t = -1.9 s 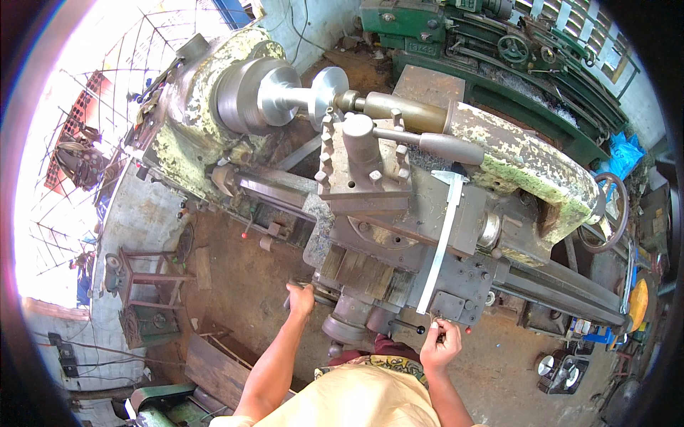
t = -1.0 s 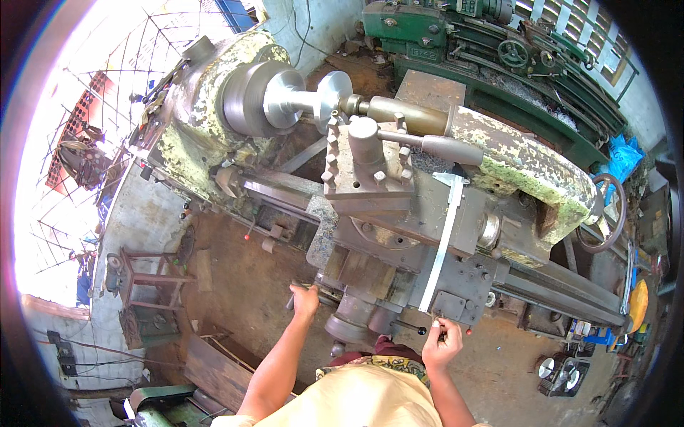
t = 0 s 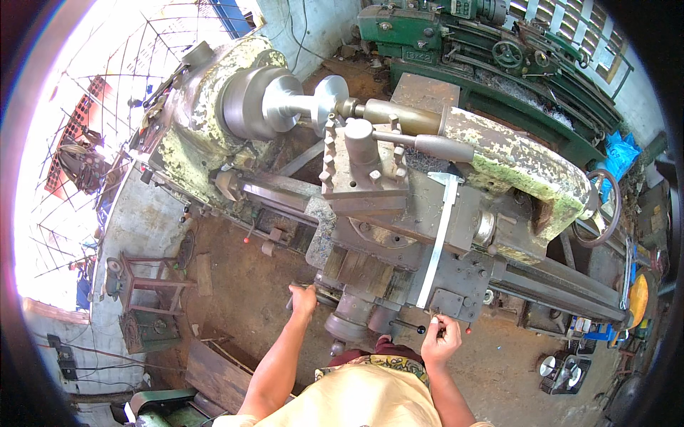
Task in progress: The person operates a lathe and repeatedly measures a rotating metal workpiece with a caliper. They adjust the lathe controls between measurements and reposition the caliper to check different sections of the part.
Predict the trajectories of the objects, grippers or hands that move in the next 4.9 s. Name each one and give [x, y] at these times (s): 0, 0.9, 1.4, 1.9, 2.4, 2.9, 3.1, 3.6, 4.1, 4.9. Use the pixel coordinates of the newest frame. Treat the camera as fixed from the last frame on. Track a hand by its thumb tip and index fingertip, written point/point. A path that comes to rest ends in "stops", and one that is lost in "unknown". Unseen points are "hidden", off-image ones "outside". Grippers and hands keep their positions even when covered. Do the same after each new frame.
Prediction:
steel vernier caliper: [441, 237] [441, 237] [441, 237] [441, 237] [441, 237] [446, 229] [440, 224] [473, 228] [544, 118] [317, 55]
cross-slide dial with crank: [348, 325] [348, 325] [348, 325] [375, 329] [347, 330] [347, 330] [347, 330] [347, 330] [347, 330] hidden
left hand: [313, 286]/[299, 287] [317, 283]/[296, 284] [309, 285]/[310, 297] [366, 323]/[362, 322] [295, 293]/[287, 292] [432, 281]/[405, 272] [436, 268]/[414, 266] [462, 276]/[445, 279] [532, 198]/[535, 177] [307, 69]/[299, 73]
right hand: [436, 320]/[439, 318] [443, 313]/[446, 312] [449, 313]/[451, 313] [453, 317]/[454, 317] [490, 321]/[488, 324] [466, 321]/[463, 327] [462, 316]/[461, 323] [462, 311]/[460, 317] [561, 89]/[531, 90] [336, 61]/[331, 50]

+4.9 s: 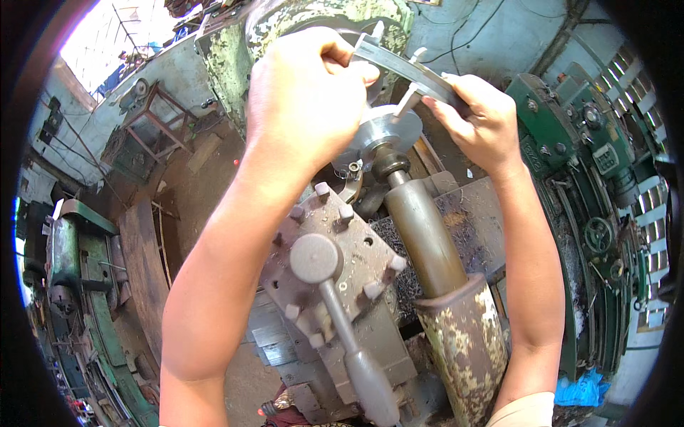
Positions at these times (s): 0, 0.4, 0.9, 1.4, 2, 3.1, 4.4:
steel vernier caliper: [411, 73] [406, 104] [397, 125] stops
left hand: [368, 81]/[355, 78] [364, 108]/[357, 87] [348, 125]/[346, 117] [351, 126]/[349, 115] [350, 123]/[346, 113] stops
right hand: [429, 101]/[437, 81] [449, 118]/[448, 96] [435, 128]/[437, 115] [429, 124]/[431, 113] [425, 129]/[427, 117] stops

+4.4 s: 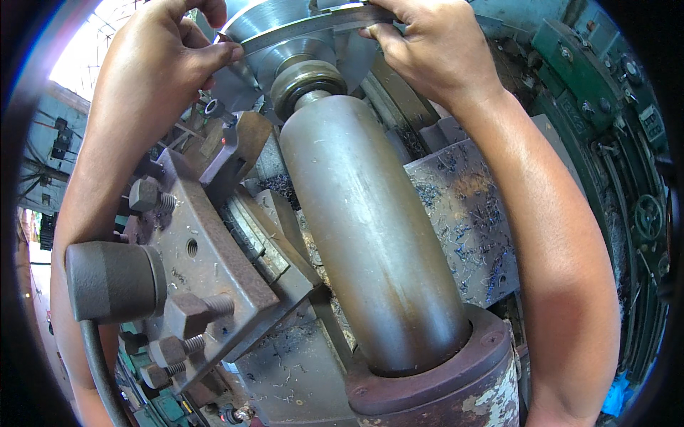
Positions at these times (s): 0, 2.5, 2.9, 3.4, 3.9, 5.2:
steel vernier caliper: [312, 25] hidden hidden outside [263, 415] [251, 411]
lathe carriage handwheel: hidden hidden [193, 270] [193, 270] [193, 270] [245, 275]

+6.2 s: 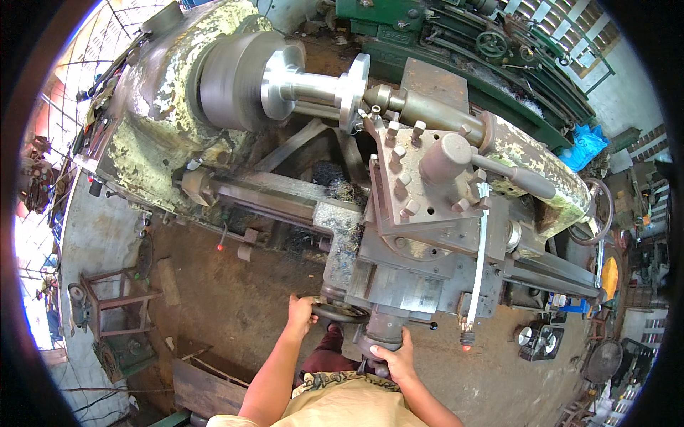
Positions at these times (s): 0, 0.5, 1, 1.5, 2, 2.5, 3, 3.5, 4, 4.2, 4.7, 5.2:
cross-slide dial with crank: [381, 344] [380, 345] [377, 346] [377, 346] [377, 346] [377, 346] [373, 343] [372, 338] [370, 330] [369, 329] [367, 325] [365, 322]
feed lever with black knob: [426, 325] [426, 325] [426, 325] [423, 323] [417, 314] [424, 329] [412, 307] stops
left hand: [312, 299]/[300, 295] [312, 300]/[297, 293] [320, 300]/[293, 298] [315, 297]/[303, 297] [333, 300]/[289, 291] [337, 304]/[287, 287] [346, 314]/[339, 308] [346, 318]/[354, 318] [345, 319]/[352, 318] stops
right hand: [372, 349]/[393, 325] [379, 349]/[390, 326] [421, 327]/[417, 322] [431, 317]/[424, 324] [422, 311]/[419, 314] [468, 320]/[466, 320] [424, 311]/[422, 313] [425, 305]/[417, 308] stops

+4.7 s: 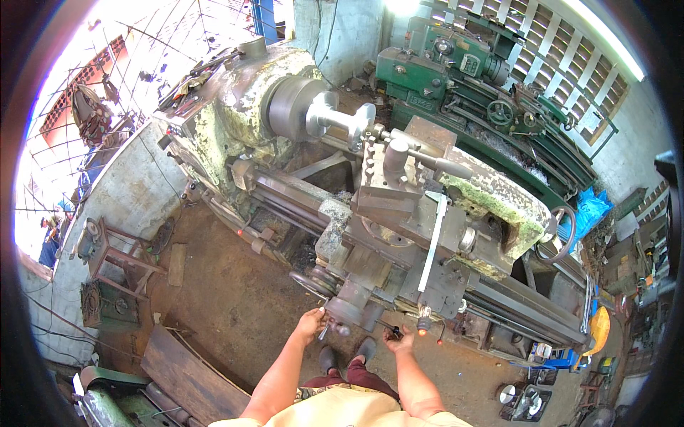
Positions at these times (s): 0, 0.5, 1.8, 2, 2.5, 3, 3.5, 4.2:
steel vernier caliper: [435, 239] [435, 239] [435, 239] [432, 231] [500, 194] [414, 66] [376, 89] [364, 111]
left hand: [322, 308]/[328, 313] [321, 307]/[327, 312] [406, 273]/[387, 264] [426, 276]/[402, 265] [490, 252]/[479, 237] [429, 85]/[412, 67] [371, 93]/[363, 80] [362, 118]/[362, 116]
right hand: [404, 325]/[395, 327] [404, 324]/[395, 327] [428, 337]/[427, 343] [433, 338]/[431, 343] [535, 204]/[504, 195] [429, 72]/[423, 69] [385, 94]/[385, 83] [378, 104]/[374, 96]

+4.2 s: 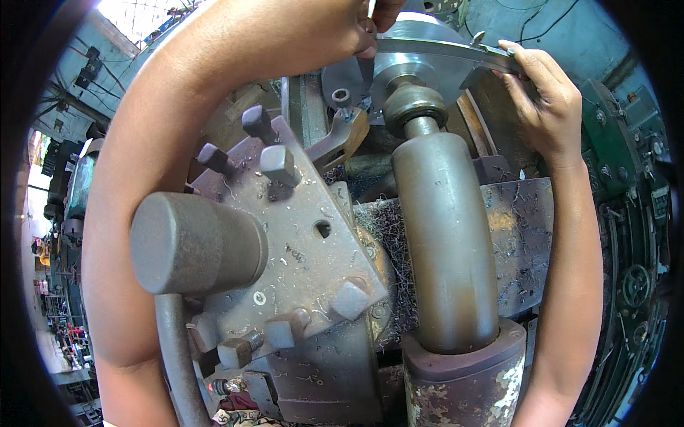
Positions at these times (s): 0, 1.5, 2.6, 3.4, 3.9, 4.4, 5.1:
steel vernier caliper: [444, 49] [435, 50] [428, 53] [431, 53] [427, 51] stops
left hand: [353, 36]/[366, 33] [377, 40]/[377, 34] [337, 47]/[337, 33] [337, 45]/[338, 34] [333, 46]/[333, 34] [331, 45]/[333, 31] [326, 41]/[328, 28]
right hand: [507, 72]/[503, 43] [502, 70]/[493, 42] [476, 69]/[477, 47] unknown

